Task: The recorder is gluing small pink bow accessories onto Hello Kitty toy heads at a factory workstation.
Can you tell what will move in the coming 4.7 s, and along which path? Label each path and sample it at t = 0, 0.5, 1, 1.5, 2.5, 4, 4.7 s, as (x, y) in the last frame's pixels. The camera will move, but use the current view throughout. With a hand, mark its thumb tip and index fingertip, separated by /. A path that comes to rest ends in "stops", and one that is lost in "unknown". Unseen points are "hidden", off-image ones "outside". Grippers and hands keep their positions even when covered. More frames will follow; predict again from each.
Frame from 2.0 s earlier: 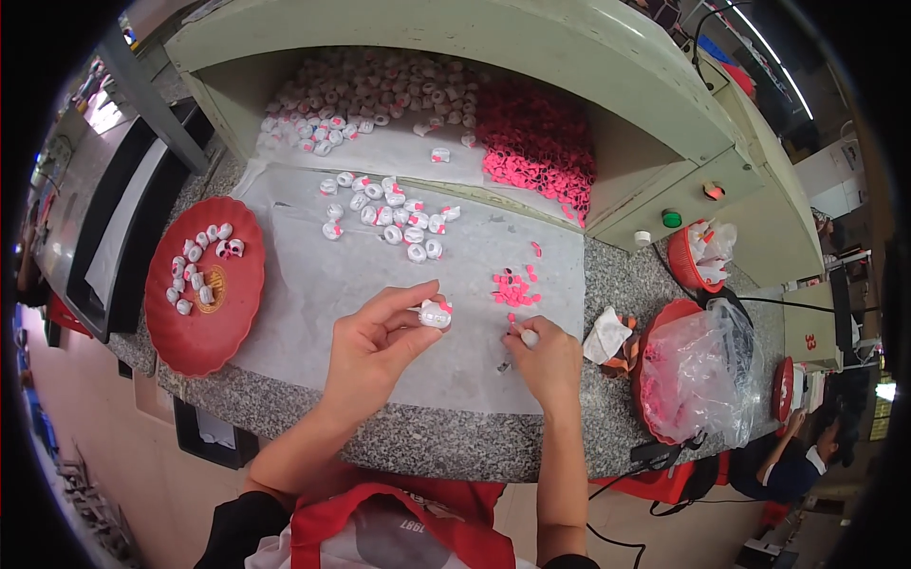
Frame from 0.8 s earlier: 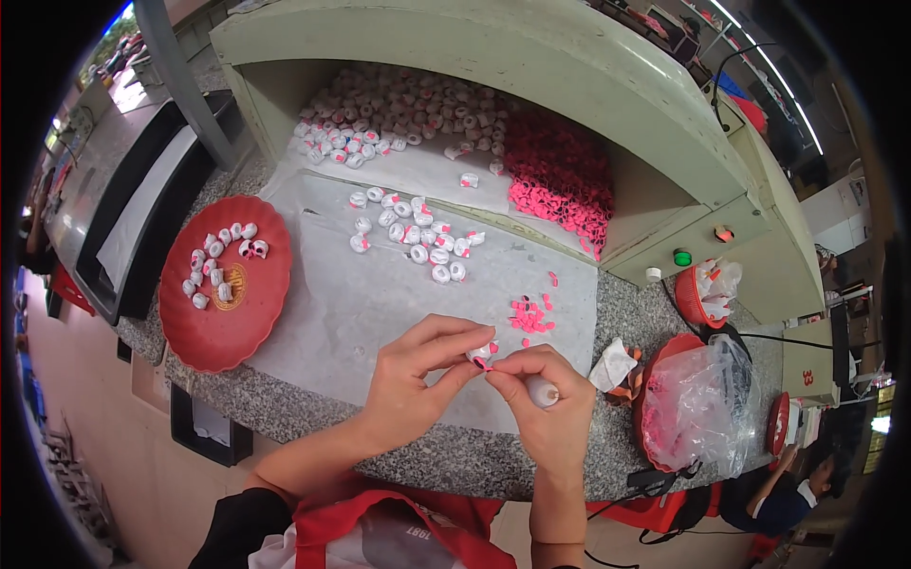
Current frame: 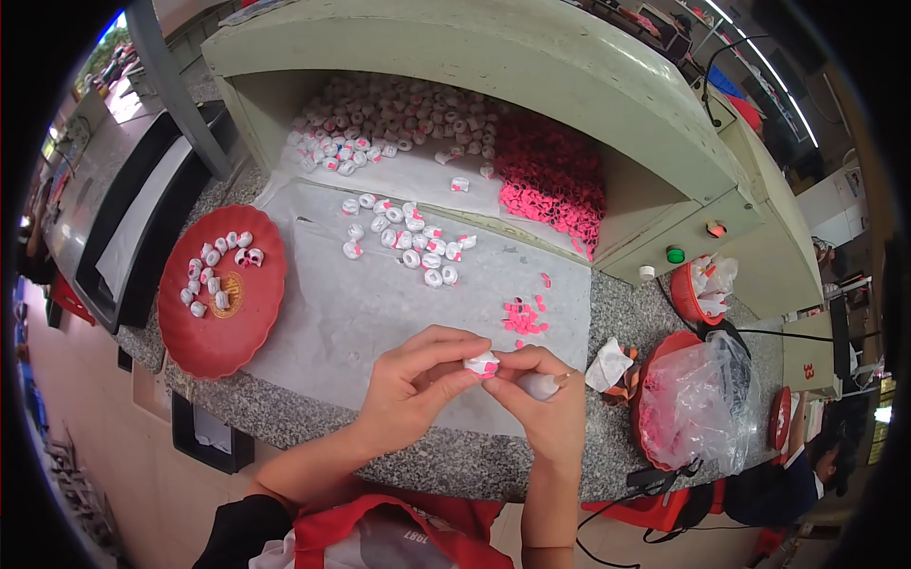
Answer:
clear glue bottle: (539, 385) (525, 376) (521, 379) (518, 394) (493, 355) (537, 435) (538, 439)
white Hello Kitty toy head: (481, 363) (471, 352) (467, 351) (479, 359) (218, 273) stops
small pink bow piece: (490, 368) (478, 356) (474, 354) (479, 360) hidden hidden hidden
left hand: (467, 380)/(484, 346) (461, 364)/(471, 332) (457, 359)/(466, 332) (452, 349)/(466, 330) (336, 279)/(333, 257) (466, 377)/(467, 336) (460, 372)/(462, 334)
right hand: (485, 382)/(496, 359) (475, 368)/(485, 350) (477, 367)/(487, 354) (480, 373)/(499, 347) (465, 362)/(481, 333) (515, 434)/(545, 408) (514, 440)/(539, 414)

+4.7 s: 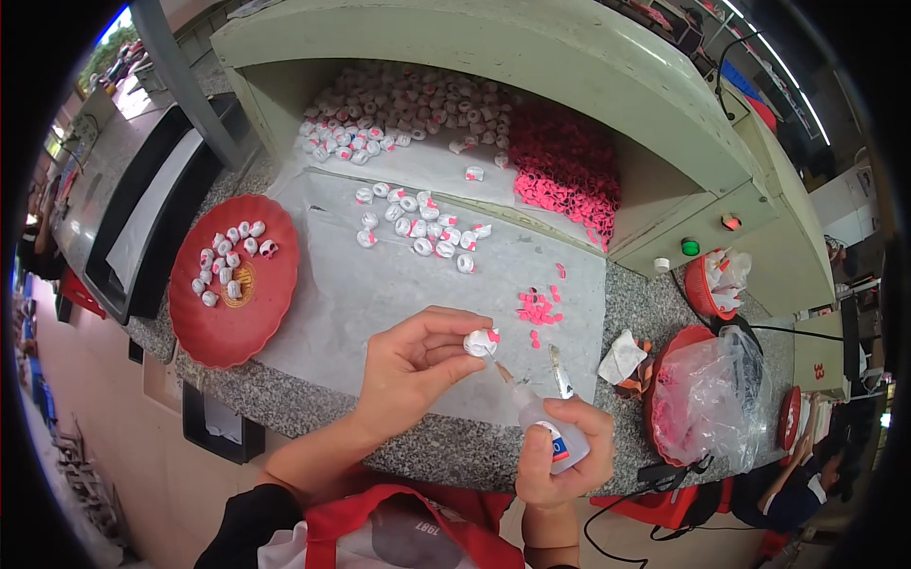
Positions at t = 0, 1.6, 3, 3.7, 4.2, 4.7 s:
clear glue bottle: (552, 430) (552, 430) (539, 387) stops
small pink bow piece: (535, 343) (535, 343) (480, 364) (497, 355) stops
right hand: (528, 430)/(554, 405) (532, 430)/(554, 401) (497, 370)/(502, 360) (496, 370)/(507, 343) stops

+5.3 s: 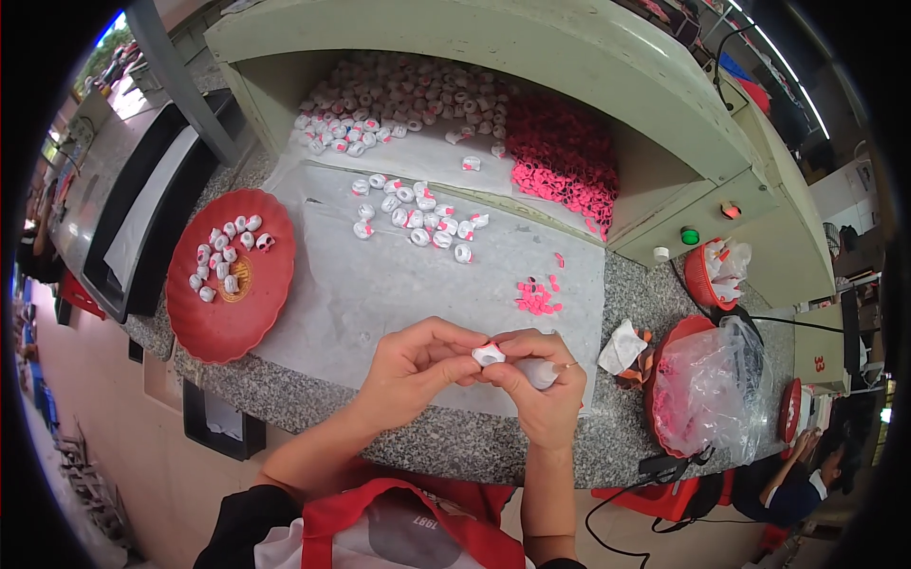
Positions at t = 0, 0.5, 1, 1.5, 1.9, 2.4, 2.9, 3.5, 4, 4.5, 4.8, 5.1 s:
clear glue bottle: (538, 373) (538, 370) (535, 392) (617, 354) (556, 379) (643, 358) (579, 372) (535, 433) (532, 430) (531, 433) (530, 435) (549, 403)
white Hello Kitty toy head: (488, 356) (490, 352) (482, 349) (508, 351) (498, 385) (274, 264) hidden hidden hidden hidden hidden hidden
white Hello Kitty toy head: (420, 238) (420, 238) (420, 238) (420, 238) (420, 238) (420, 238) (434, 273) (460, 338) (466, 342) stops
crumpled white tissue: (622, 347) (622, 347) (622, 347) (602, 333) (508, 346) (628, 327) (621, 326) stops
left hand: (473, 366)/(477, 339) (475, 368)/(475, 341) (467, 359)/(477, 328) (499, 364)/(505, 338) (490, 381)/(506, 358) (285, 276)/(276, 261) (434, 253)/(425, 235) (466, 361)/(467, 311) stops
right hand: (487, 371)/(512, 349) (491, 364)/(507, 342) (488, 373)/(514, 359) (600, 350)/(607, 348) (509, 372)/(528, 362) (616, 340)/(629, 333) (553, 369)/(579, 339) (518, 434)/(543, 405) (511, 421)/(541, 396) unknown

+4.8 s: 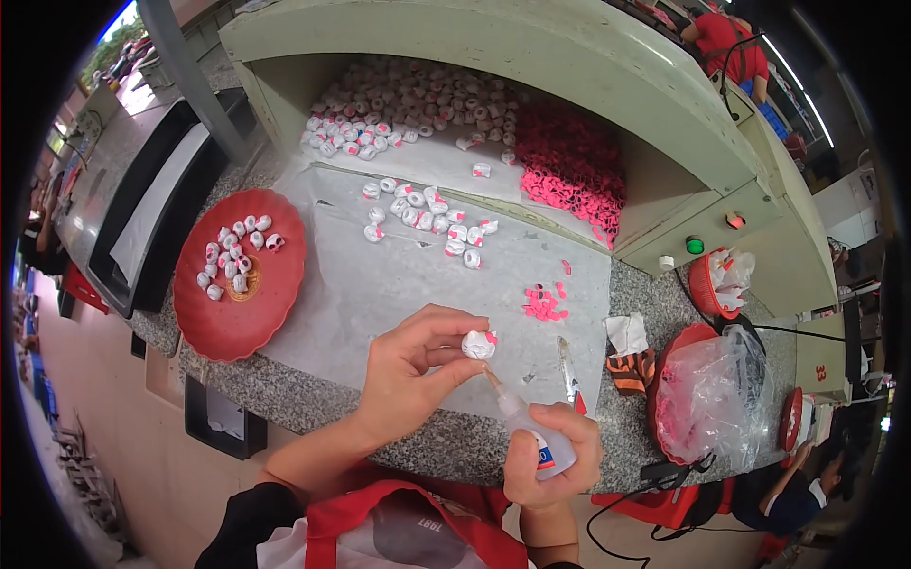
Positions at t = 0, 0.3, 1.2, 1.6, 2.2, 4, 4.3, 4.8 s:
clear glue bottle: (538, 438) (557, 408) (589, 346) (546, 311) (537, 316) (546, 382) (546, 376) (539, 372)
white Hello Kitty toy head: (478, 344) (482, 342) (476, 336) (465, 332) hidden (496, 349) stops
small pink bow piece: hidden hidden hidden hidden (519, 313) (503, 351) (503, 353) (498, 347)
left hand: (474, 364)/(481, 322) (475, 364)/(480, 318) (470, 359)/(476, 314) (460, 354)/(464, 313) unknown

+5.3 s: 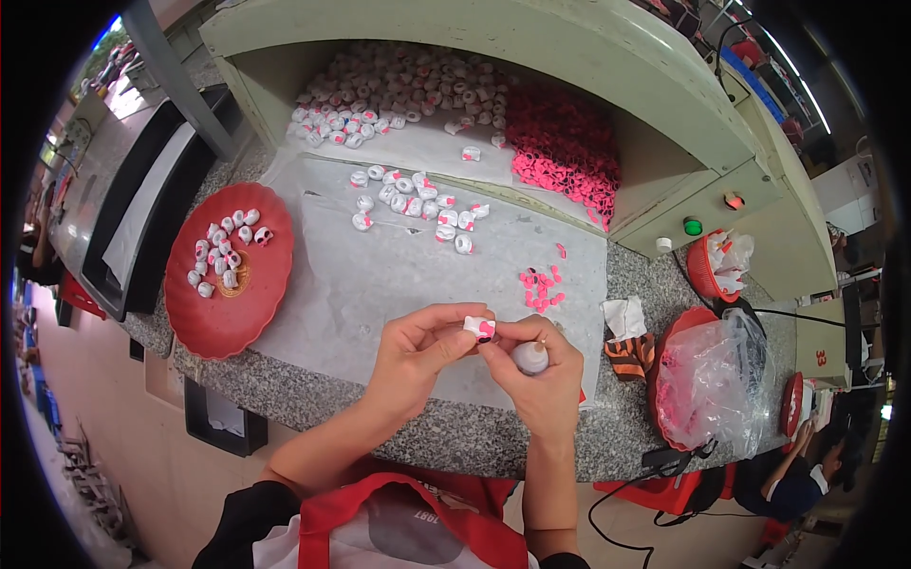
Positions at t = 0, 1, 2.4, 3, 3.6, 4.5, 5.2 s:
clear glue bottle: (530, 357) (536, 355) (544, 411) (531, 411) (540, 417) (555, 402) (571, 340)
white Hello Kitty toy head: (480, 329) (484, 351) hidden hidden hidden hidden hidden
white Hello Kitty toy head: (362, 220) (362, 220) (472, 315) (467, 320) (471, 322) (467, 319) (477, 315)
left hand: (467, 335)/(479, 308) (468, 367)/(471, 328) (467, 337)/(469, 291) (462, 340)/(468, 295) (464, 341)/(469, 295) (461, 344)/(466, 295) (470, 335)/(474, 297)
right hand: (490, 345)/(495, 333) (487, 363)/(501, 342) (523, 410)/(552, 378) (509, 405)/(537, 376) (517, 417)/(541, 388) (537, 397)/(554, 368) (534, 327)/(539, 321)

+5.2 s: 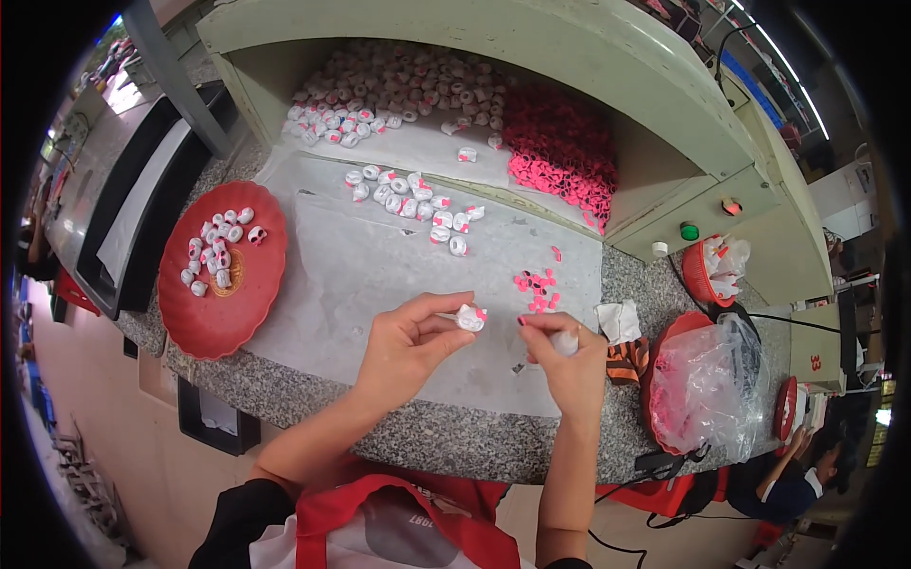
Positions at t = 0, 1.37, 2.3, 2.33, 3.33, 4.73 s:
clear glue bottle: (564, 343) (536, 371) (485, 340) (483, 339) (541, 402) (534, 411)
white Hello Kitty toy head: (471, 319) (482, 341) (385, 302) (352, 280) (232, 255) (232, 255)
white Hello Kitty toy head: (440, 233) (440, 233) (440, 233) (440, 233) (460, 315) (467, 327)
small pink bow piece: (521, 321) (488, 345) hidden hidden hidden hidden
left hand: (463, 337)/(468, 300) (470, 346)/(486, 323) (386, 312)/(388, 292) (353, 296)/(352, 276) (456, 334)/(460, 288) (463, 348)/(461, 306)
right hand: (527, 330)/(532, 324) (490, 360)/(498, 339) (444, 340)/(461, 321) (445, 339)/(462, 320) (527, 400)/(547, 369) (519, 407)/(536, 379)

